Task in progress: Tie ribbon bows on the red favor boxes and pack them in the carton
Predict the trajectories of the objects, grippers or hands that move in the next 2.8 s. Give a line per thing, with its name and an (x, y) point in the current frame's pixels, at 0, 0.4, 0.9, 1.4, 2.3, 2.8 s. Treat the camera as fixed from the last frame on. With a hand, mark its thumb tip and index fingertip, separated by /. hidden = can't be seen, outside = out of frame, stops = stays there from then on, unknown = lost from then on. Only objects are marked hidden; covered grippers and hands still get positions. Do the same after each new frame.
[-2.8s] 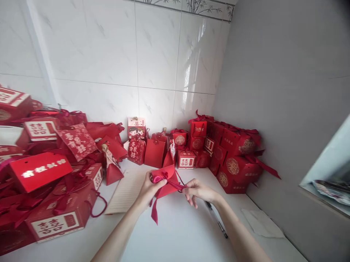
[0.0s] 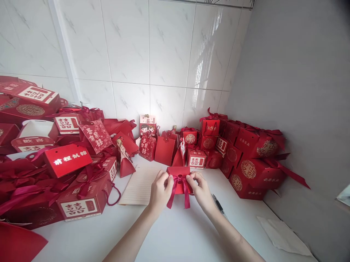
left hand: (170, 175)/(167, 185) (168, 174)/(167, 183) (167, 174)/(166, 182) (170, 174)/(166, 182) (170, 172)/(167, 178) (176, 177)/(167, 166)

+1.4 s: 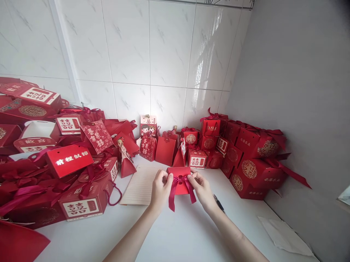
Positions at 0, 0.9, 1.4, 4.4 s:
left hand: (171, 174)/(167, 182) (170, 172)/(168, 178) (177, 177)/(168, 166) unknown
right hand: (188, 174)/(192, 184) (189, 173)/(194, 185) (186, 176)/(189, 185) (185, 180)/(190, 194)

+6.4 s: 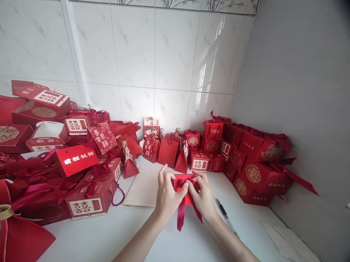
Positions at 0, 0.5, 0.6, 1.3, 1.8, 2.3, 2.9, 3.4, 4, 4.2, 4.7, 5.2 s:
left hand: (182, 181)/(176, 181) (173, 177)/(174, 185) (174, 177)/(174, 185) (174, 176)/(174, 184) (174, 176)/(173, 184) (173, 176)/(172, 177) (179, 182)/(179, 179) (178, 184)/(174, 169) (178, 187)/(175, 169) (178, 187)/(175, 168) (177, 189)/(175, 168) (175, 194)/(176, 169)
right hand: (190, 180)/(190, 186) (191, 177)/(191, 184) (192, 177)/(191, 185) (192, 177)/(192, 184) (193, 176)/(194, 184) (195, 176)/(197, 185) (190, 181)/(192, 180) (191, 186)/(192, 174) (191, 190)/(192, 170) (191, 191)/(192, 169) (191, 195)/(191, 170) (192, 198)/(193, 169)

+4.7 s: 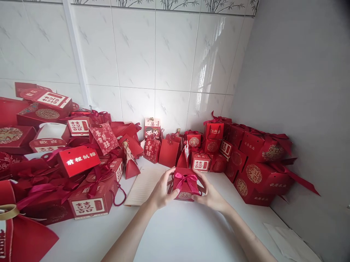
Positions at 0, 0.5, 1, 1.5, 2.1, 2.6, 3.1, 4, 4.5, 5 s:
red favor box with ribbon bow: (185, 184) (186, 184) (186, 182) (184, 181) (186, 178) (187, 184) (187, 184) (186, 184) (187, 178) (197, 177)
left hand: (178, 189)/(176, 169) (176, 194)/(177, 170) (170, 195)/(176, 168) (175, 175)/(174, 178) (182, 185)/(184, 188) (190, 198)/(192, 205) unknown
right hand: (192, 195)/(192, 170) (193, 198)/(194, 170) (194, 196)/(194, 169) (195, 196)/(192, 170) (190, 194)/(199, 171) (194, 201)/(208, 177) (197, 200)/(209, 176) (195, 201)/(207, 176) (194, 186)/(202, 167) (201, 175)/(193, 174)

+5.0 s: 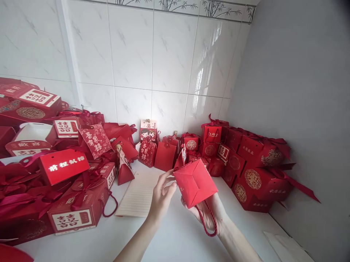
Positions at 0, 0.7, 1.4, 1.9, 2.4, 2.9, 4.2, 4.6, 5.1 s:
red favor box with ribbon bow: (195, 183) (190, 187) (191, 181) (194, 176) (188, 183) (189, 180) (187, 183) (184, 193) (187, 205)
left hand: (176, 181)/(175, 171) (177, 185)/(174, 171) outside/(235, 250) (188, 218)/(196, 228) (154, 177)/(155, 177) (169, 178)/(168, 186) (162, 179)/(165, 177) (174, 188)/(176, 190) (182, 212)/(192, 221)
right hand: (199, 181)/(191, 181) (198, 183)/(190, 183) (201, 179)/(192, 178) (198, 187)/(209, 170) (190, 200)/(201, 177) (193, 197)/(205, 174) (191, 201)/(202, 176) (186, 211)/(198, 184) (189, 229)/(213, 203)

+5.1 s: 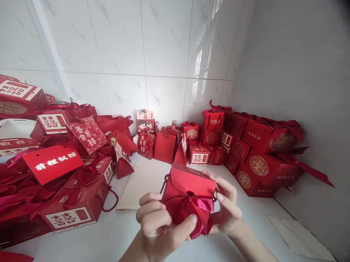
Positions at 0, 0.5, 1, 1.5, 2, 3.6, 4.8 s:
red favor box with ribbon bow: (189, 199) (190, 202) (186, 199) (183, 203) (190, 188) (193, 200) (191, 181)
right hand: (192, 223)/(218, 197) (204, 226)/(220, 200) (204, 212)/(202, 212) (201, 217)/(206, 208) (197, 205)/(221, 187) (212, 222)/(231, 201) (206, 171)/(197, 170)

